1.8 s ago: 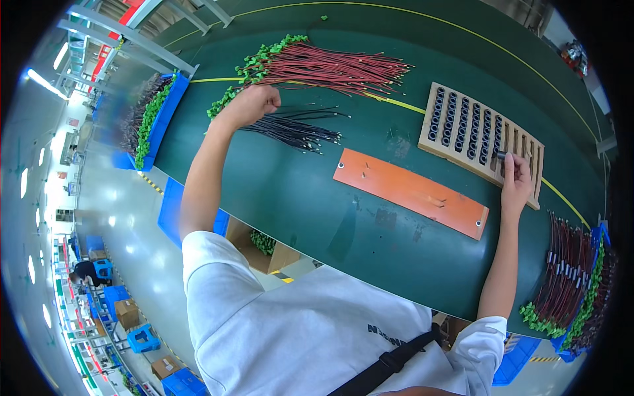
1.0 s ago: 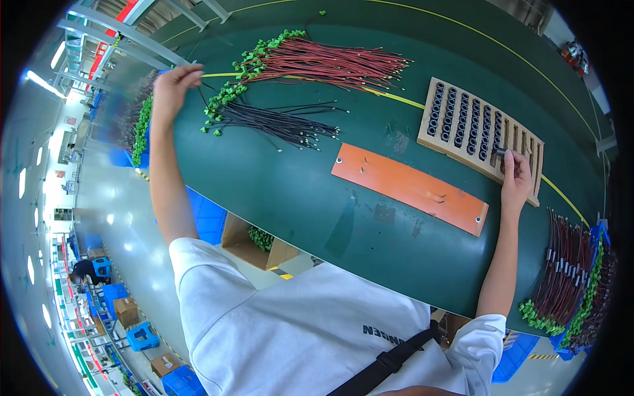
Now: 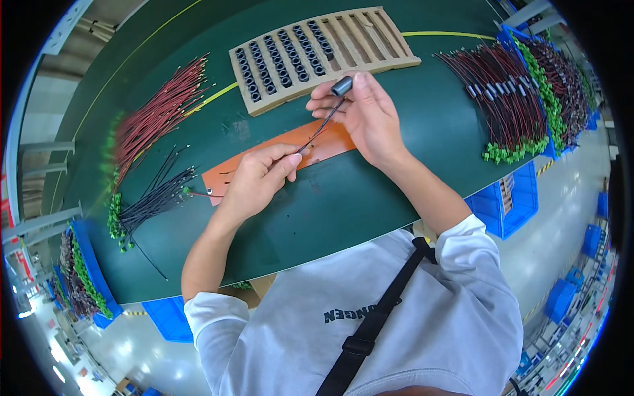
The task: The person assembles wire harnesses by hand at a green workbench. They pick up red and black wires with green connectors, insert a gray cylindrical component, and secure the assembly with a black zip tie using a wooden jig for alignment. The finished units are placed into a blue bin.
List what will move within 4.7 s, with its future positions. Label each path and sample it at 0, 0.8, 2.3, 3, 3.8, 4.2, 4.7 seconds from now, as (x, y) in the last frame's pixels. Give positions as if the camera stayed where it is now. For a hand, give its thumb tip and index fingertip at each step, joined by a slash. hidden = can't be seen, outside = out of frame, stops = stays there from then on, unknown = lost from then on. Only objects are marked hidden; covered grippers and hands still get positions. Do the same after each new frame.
red and black wire pair with green connectors: (282, 161) (276, 158) (297, 129) (270, 149) (286, 152) stops
gray ferrite cylinder: (342, 86) (336, 95) (334, 97) (284, 141) (274, 159) stops
left hand: (297, 155)/(304, 157) (297, 142)/(310, 146) (272, 158)/(278, 158) (222, 183)/(224, 169) (217, 182)/(196, 151) (222, 180)/(213, 156) (229, 201)/(224, 189)
right hand: (363, 75)/(335, 82) (352, 82)/(335, 84) (348, 84)/(322, 89) (294, 129)/(273, 134) (283, 149)/(265, 153) stops

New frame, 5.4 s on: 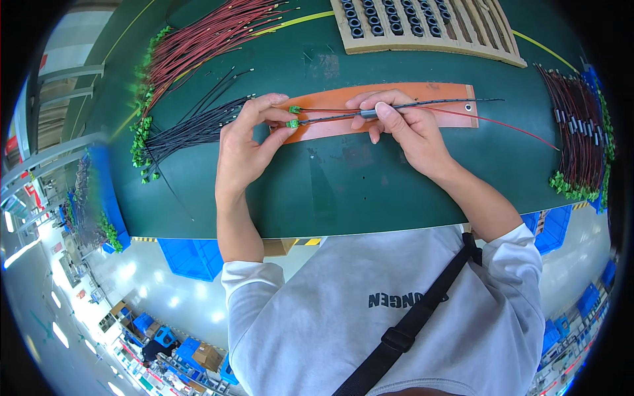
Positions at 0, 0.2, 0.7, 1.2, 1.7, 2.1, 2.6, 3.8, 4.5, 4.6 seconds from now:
red and black wire pair with green connectors: (381, 110) (380, 110) (312, 79) (323, 114) (317, 74) (316, 81) (327, 105) (392, 106) (391, 101) (392, 99)
gray ferrite cylinder: (369, 113) (368, 114) (364, 123) (360, 131) (358, 112) (357, 112) (356, 114) (377, 108) (373, 110) (378, 106)
left hand: (287, 129)/(283, 94) (292, 129)/(292, 97) (328, 122)/(347, 96) (245, 118)/(250, 104) (325, 127)/(317, 119) (325, 128)/(320, 125) (340, 139)/(335, 140) (369, 114)/(371, 89) (362, 116)/(366, 105) (365, 107)/(368, 95)
right hand: (382, 106)/(361, 107) (378, 106)/(358, 109) (348, 118)/(348, 118) (352, 112)/(355, 119) (356, 89)/(349, 110) (357, 89)/(348, 109) (357, 91)/(347, 109) (435, 94)/(426, 93) (427, 86)/(416, 85) (428, 85)/(417, 85)

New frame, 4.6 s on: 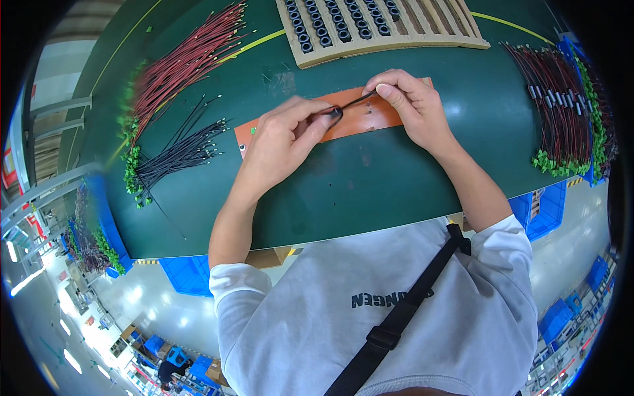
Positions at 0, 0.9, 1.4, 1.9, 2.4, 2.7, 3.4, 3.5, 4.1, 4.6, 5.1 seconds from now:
red and black wire pair with green connectors: (347, 106) (347, 106) (349, 107) (334, 115) (334, 111) (336, 111) (332, 111) (332, 111) (331, 113) (335, 116) (337, 116)
left hand: (320, 118)/(324, 106) (353, 106)/(358, 103) (350, 100)/(356, 96) (318, 137)/(313, 130) (322, 127)/(322, 115) (323, 126)/(327, 116) (312, 120)/(316, 111) (310, 119)/(314, 110) (312, 120)/(312, 116) (324, 127)/(322, 119) (330, 126)/(329, 104)
right hand: (380, 86)/(370, 88) (368, 99)/(365, 97) (367, 98)/(367, 98) (372, 99)/(386, 105) (371, 99)/(382, 105) (371, 100)/(382, 105) (372, 100)/(386, 107) (372, 100)/(387, 107) (379, 103)/(391, 109) (389, 103)/(398, 104) (403, 99)/(415, 104)

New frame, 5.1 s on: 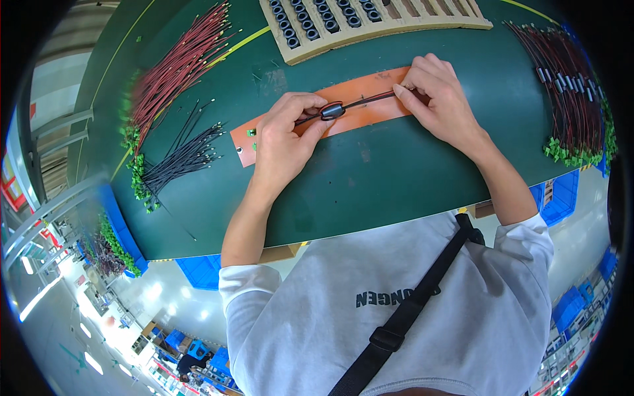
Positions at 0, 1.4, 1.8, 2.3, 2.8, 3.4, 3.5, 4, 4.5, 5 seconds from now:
red and black wire pair with green connectors: (332, 111) (343, 107) (342, 107) (359, 99) (375, 97) (357, 102) (358, 102) (360, 103) (359, 99) (357, 106)
gray ferrite cylinder: (332, 111) (350, 104) (351, 104) (350, 104) (348, 105) (347, 107) (347, 107) (350, 107) (347, 103) (347, 109)
left hand: (326, 122)/(323, 100) (353, 107)/(344, 83) (350, 110)/(342, 86) (371, 92)/(374, 76) (399, 88)/(397, 95) (399, 81)/(398, 94) (399, 81)/(398, 94) (400, 87)/(399, 94) (405, 89)/(401, 88) (402, 90)/(401, 89)
right hand: (401, 88)/(415, 92) (415, 84)/(427, 92) (415, 83)/(425, 89) (414, 81)/(426, 87) (411, 82)/(426, 89) (405, 78)/(428, 87) (405, 78)/(426, 87) (405, 82)/(424, 88) (409, 78)/(422, 87) (411, 78)/(425, 85)

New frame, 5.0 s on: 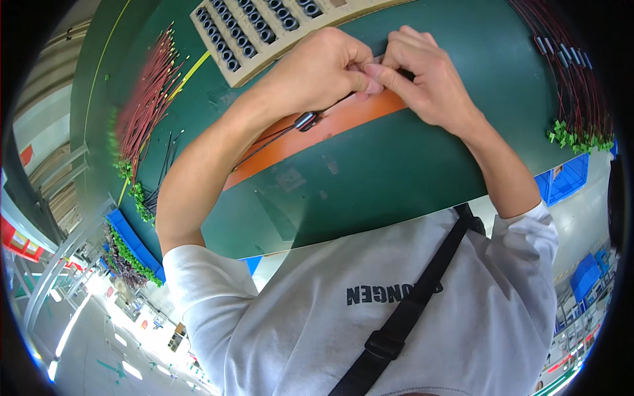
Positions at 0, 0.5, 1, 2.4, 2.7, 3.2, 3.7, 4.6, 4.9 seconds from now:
red and black wire pair with green connectors: (317, 116) (318, 112) (304, 114) (297, 124) (299, 125) (299, 126) (302, 126) (296, 111) (280, 117)
gray ferrite cylinder: (306, 121) (307, 121) (296, 119) (294, 132) (294, 130) (293, 131) (295, 132) (308, 106) (293, 109)
left hand: (368, 86)/(368, 84) (365, 86)/(366, 72) (313, 131)/(305, 98) (312, 139)/(303, 112) (307, 138)/(301, 110) (300, 141)/(303, 112) (302, 142)/(306, 115) (284, 127)/(281, 110) (277, 131)/(273, 113)
right hand: (374, 73)/(393, 77) (371, 68)/(395, 75) (369, 64)/(394, 67) (334, 49)/(342, 82) (336, 51)/(347, 84) (336, 53)/(346, 84) (337, 55)/(336, 79) (350, 34)/(354, 8) (302, 119)/(277, 94)

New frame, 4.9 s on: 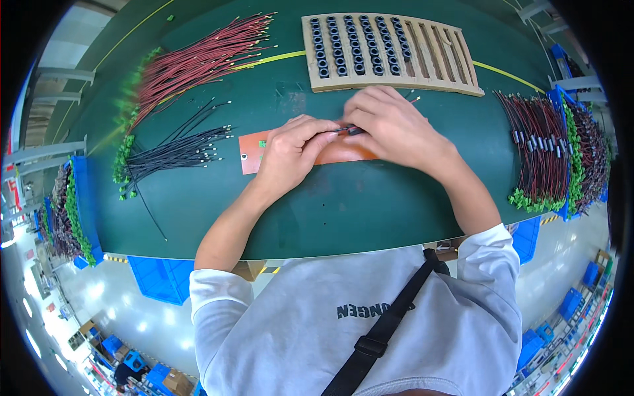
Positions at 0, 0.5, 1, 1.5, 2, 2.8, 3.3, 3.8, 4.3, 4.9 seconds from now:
red and black wire pair with green connectors: (339, 130) (328, 129) (330, 138) (328, 134) (334, 136) (339, 135) (339, 143) (341, 141) stops
gray ferrite cylinder: (353, 129) (353, 122) (358, 132) (358, 124) (361, 132) (364, 133) (364, 143) (363, 140) (364, 132) (365, 134)
left hand: (330, 140)/(334, 125) (270, 161)/(264, 150) (272, 161)/(268, 152) (273, 164)/(269, 155) (273, 161)/(269, 150) (273, 159)/(269, 137) stops
right hand: (354, 139)/(349, 111) (352, 134)/(362, 121) (356, 137)/(366, 125) (360, 134)/(364, 124) (356, 139)/(365, 126) (357, 141)/(366, 129) (360, 151)/(370, 137) (360, 147)/(370, 134) stops

